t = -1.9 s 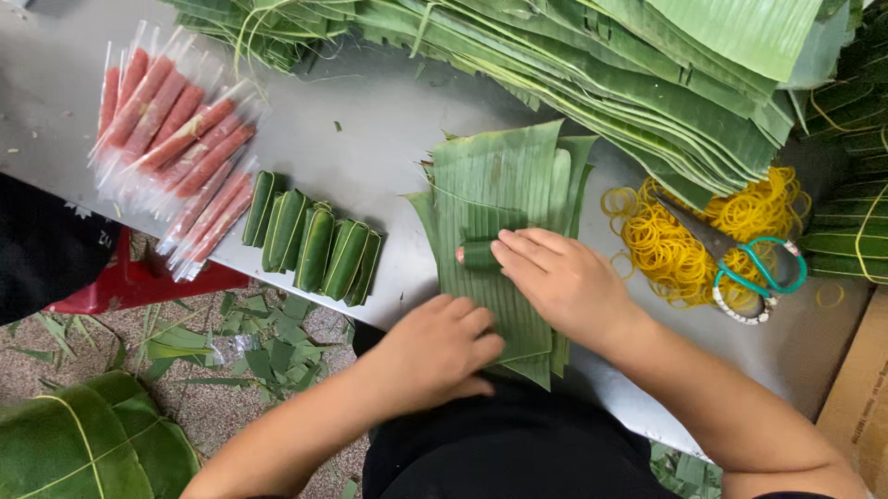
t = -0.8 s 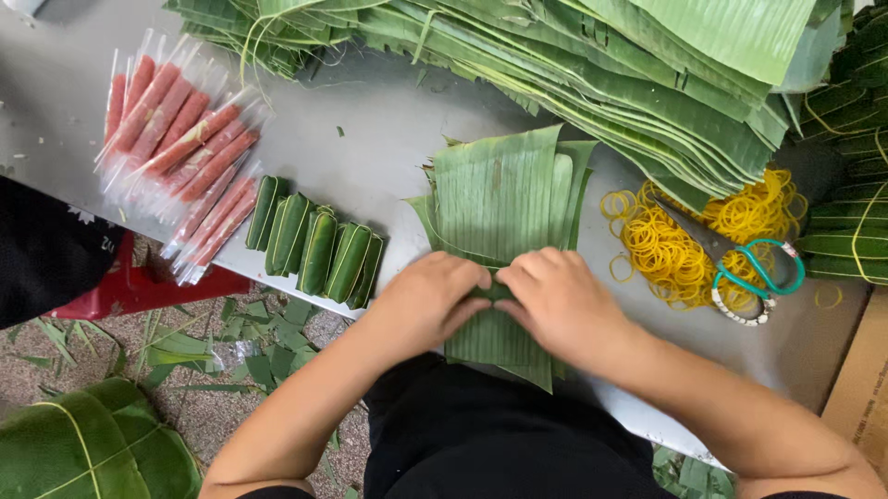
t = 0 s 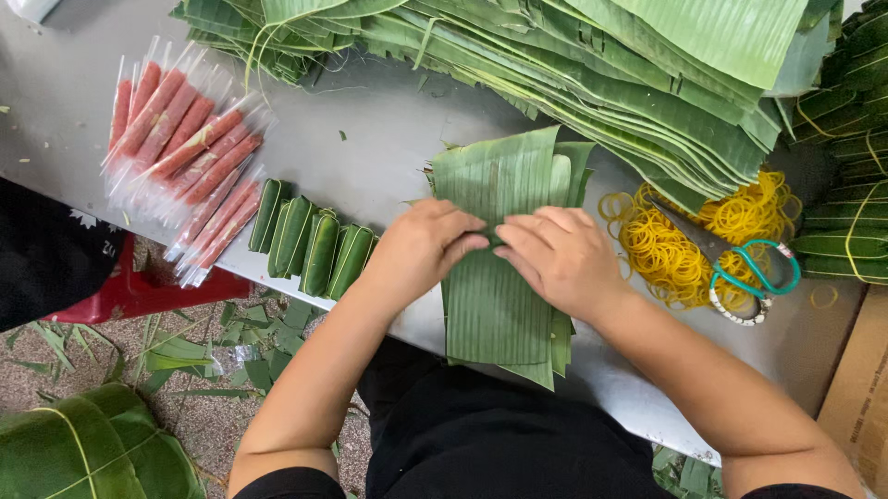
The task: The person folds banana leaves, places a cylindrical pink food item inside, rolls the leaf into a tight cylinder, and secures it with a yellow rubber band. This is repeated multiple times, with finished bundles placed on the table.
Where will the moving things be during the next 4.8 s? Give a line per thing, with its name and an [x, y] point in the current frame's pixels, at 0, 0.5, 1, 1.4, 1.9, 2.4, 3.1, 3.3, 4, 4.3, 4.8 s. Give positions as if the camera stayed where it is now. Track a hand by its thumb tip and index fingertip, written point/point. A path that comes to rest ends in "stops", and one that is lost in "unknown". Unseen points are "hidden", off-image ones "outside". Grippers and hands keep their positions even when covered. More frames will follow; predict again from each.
rolled banana leaf bundle: [493, 236] [477, 219] [502, 252] [502, 235] [540, 259] [520, 276] [503, 278] [534, 294] [532, 328] [518, 322] [511, 309]
left hand: [485, 246]/[479, 226] [478, 238]/[468, 205] [510, 272]/[514, 223] [512, 247]/[505, 196] [518, 329]/[527, 197] [517, 296]/[517, 228] [515, 324]/[510, 241] [511, 346]/[536, 253] [519, 370]/[522, 270] [531, 366]/[515, 271] [491, 378]/[524, 247]
right hand: [501, 252]/[500, 227] [512, 246]/[488, 218] [532, 243]/[522, 191] [518, 305]/[515, 241] [549, 316]/[550, 223] [512, 316]/[506, 259] [530, 317]/[521, 276] [551, 265]/[524, 245] [535, 285]/[526, 275] [578, 249]/[590, 236] [577, 282]/[582, 275]

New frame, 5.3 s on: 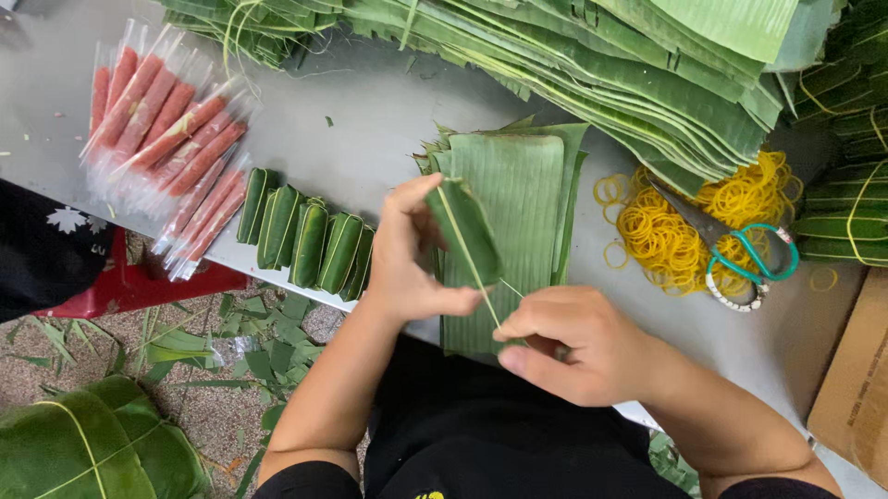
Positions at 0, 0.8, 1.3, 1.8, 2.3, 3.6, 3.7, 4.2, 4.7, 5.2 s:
rolled banana leaf bundle: [465, 233] [495, 303] [513, 292] [352, 274] hidden hidden hidden [371, 272] stops
banana leaf wrapper: [728, 24] [728, 24] [728, 24] [728, 24] [664, 3] [592, 69] [356, 133] [468, 146] [394, 166] [450, 160]
yellow rubber band: [479, 277] [519, 275] [540, 296] [364, 275] hidden hidden hidden hidden hidden hidden
left hand: [488, 284]/[437, 175] [524, 332]/[477, 265] [532, 346]/[515, 229] [378, 324]/[336, 222] [382, 289]/[391, 238] [357, 152]/[377, 139] [351, 151]/[365, 140] [444, 189]/[461, 170] [366, 170]/[366, 151] [402, 183]/[429, 169]
right hand: [519, 351]/[516, 341] [521, 285]/[496, 230] [535, 312]/[509, 250] [566, 107]/[574, 115] outside [665, 196]/[662, 232] [700, 203]/[677, 241] [540, 221]/[524, 212] [677, 250]/[647, 263] [524, 276]/[497, 248]

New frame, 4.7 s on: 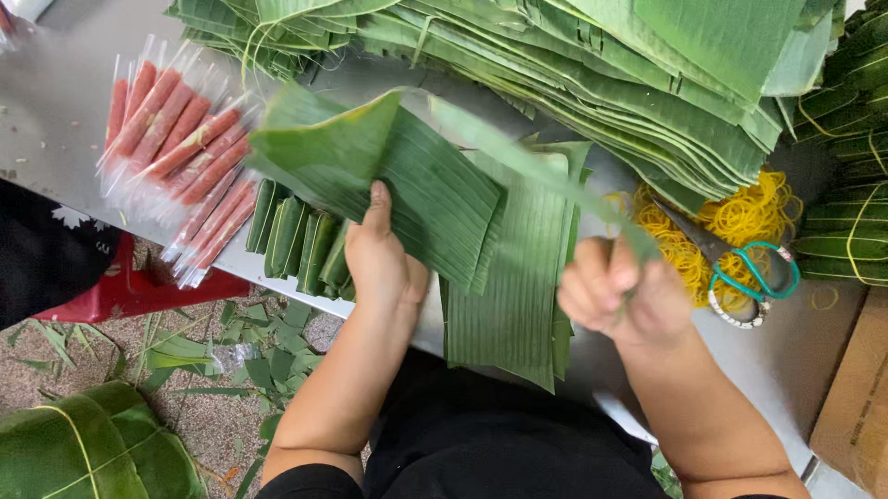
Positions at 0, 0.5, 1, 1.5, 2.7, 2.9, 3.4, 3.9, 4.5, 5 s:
banana leaf wrapper: [402, 180] [457, 175] [467, 194] [396, 192] [535, 186] stops
bunch of small banana leaf scraps: hidden hidden hidden hidden outside outside outside [525, 236] [489, 236] [488, 237]
left hand: [372, 182]/[373, 164] [408, 195]/[434, 182] [459, 238]/[474, 213] [411, 250]/[399, 222] [487, 280]/[463, 221] [486, 281]/[456, 219] [530, 278]/[536, 232] [503, 238]/[508, 208] [508, 242]/[530, 219] [481, 224]/[523, 216]
right hand: [679, 267]/[650, 279] [527, 289]/[501, 261] [550, 259]/[555, 250] [713, 271]/[690, 258] [681, 6]/outside [728, 16]/[742, 21] outside [559, 266]/[545, 229] [585, 165]/[583, 130] [688, 138]/[689, 154]

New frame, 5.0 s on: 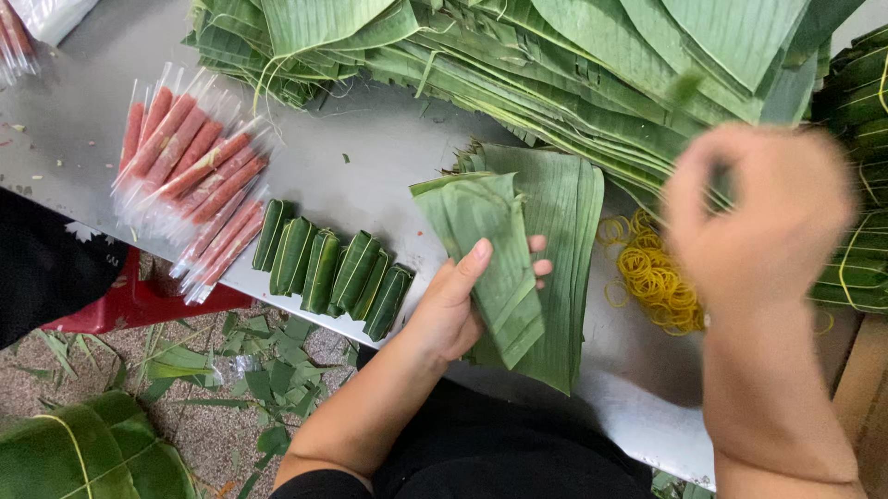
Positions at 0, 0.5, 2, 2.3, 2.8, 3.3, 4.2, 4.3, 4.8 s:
bunch of small banana leaf scraps: [488, 256] [548, 290] [507, 276] [509, 280] [516, 272] [517, 263] [506, 273] [492, 270] [523, 307]
pink sausage in plastic sleeve: hidden hidden hidden [427, 269] [522, 300] [525, 286] hidden hidden hidden
left hand: [481, 244]/[523, 237] [528, 318]/[559, 297] [228, 160]/[217, 151] [428, 308]/[421, 297] [473, 292]/[474, 293] [504, 327]/[509, 290] [507, 317]/[522, 294] [513, 374]/[518, 358] [518, 318]/[516, 300]
right hand: [683, 166]/[684, 181] [567, 293]/[561, 245] [506, 324]/[499, 292] [504, 331]/[504, 293] [555, 302]/[560, 318] [531, 327]/[534, 294] [531, 296]/[526, 276] [529, 300]/[527, 276] [541, 337]/[538, 304]

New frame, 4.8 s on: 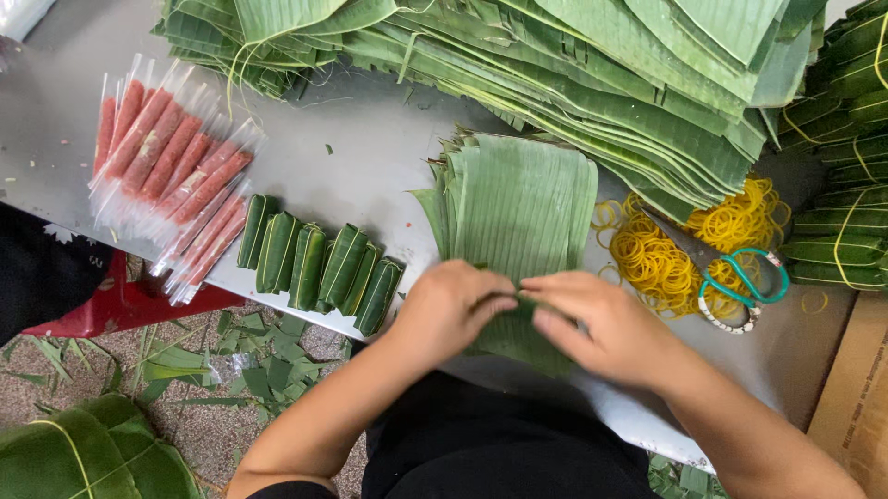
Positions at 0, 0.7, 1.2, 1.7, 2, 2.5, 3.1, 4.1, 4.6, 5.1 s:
banana leaf wrapper: [523, 243] [523, 247] [522, 238] [517, 226] [510, 213] [513, 280] [505, 290] [514, 333] [525, 342] [533, 350]
bunch of small banana leaf scraps: [518, 295] [530, 274] hidden hidden hidden hidden hidden hidden hidden hidden
left hand: [512, 306]/[509, 289] [514, 280]/[510, 265] [515, 260]/[515, 233] [505, 247]/[506, 219] [504, 239]/[500, 183] [519, 304]/[526, 257] [523, 297]/[516, 254] [511, 327]/[530, 268] [484, 351]/[551, 332] [516, 389]/[529, 295]
right hand: [536, 325]/[532, 292] [531, 291]/[529, 259] [528, 262]/[535, 234] [537, 250]/[528, 218] [522, 240]/[521, 198] [546, 283]/[536, 216] [518, 355]/[511, 272] [518, 361]/[508, 288] [502, 361]/[502, 341] [544, 319]/[525, 296]

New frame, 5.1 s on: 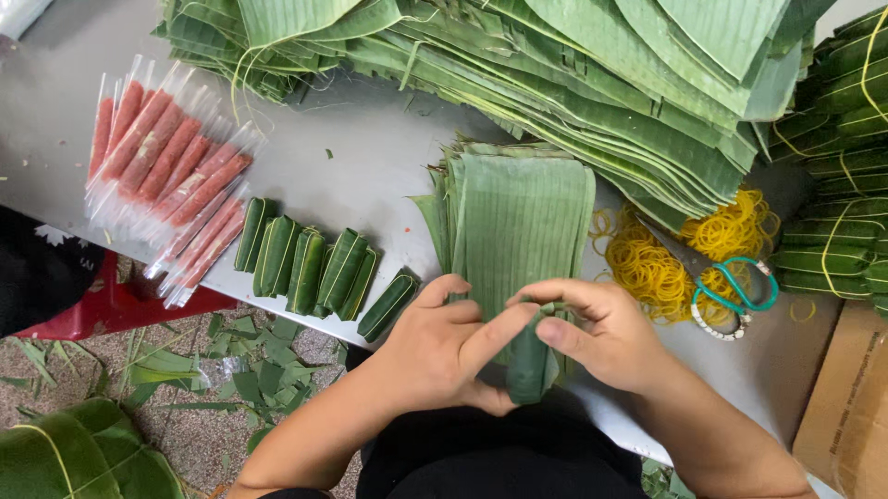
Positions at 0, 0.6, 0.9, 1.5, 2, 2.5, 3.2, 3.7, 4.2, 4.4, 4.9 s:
banana leaf wrapper: [530, 355] [529, 354] [511, 335] [501, 349] [491, 294] [453, 283] [519, 313] [463, 363] [313, 255] [341, 236] [341, 236]
yellow rubber band: hidden hidden hidden [533, 312] [489, 299] [500, 320] [520, 315] [469, 362] [314, 251] [339, 233] [339, 233]
left hand: [512, 394]/[526, 301] [531, 378]/[517, 303] [521, 382]/[491, 277] [481, 423]/[517, 283] [487, 345]/[488, 240] [479, 313]/[411, 216] [533, 359]/[512, 247] [459, 407]/[469, 284] [314, 313]/[327, 267] [360, 293]/[353, 258] [457, 296]/[447, 265]
right hand: [540, 324]/[521, 301] [538, 324]/[517, 307] [605, 236]/[613, 229] [562, 288]/[557, 303] [512, 351]/[519, 349] [624, 346]/[572, 357] [541, 338]/[510, 285] [536, 296]/[521, 294] [694, 20]/[696, 21] [727, 9]/[728, 10] [737, 17]/[736, 19]

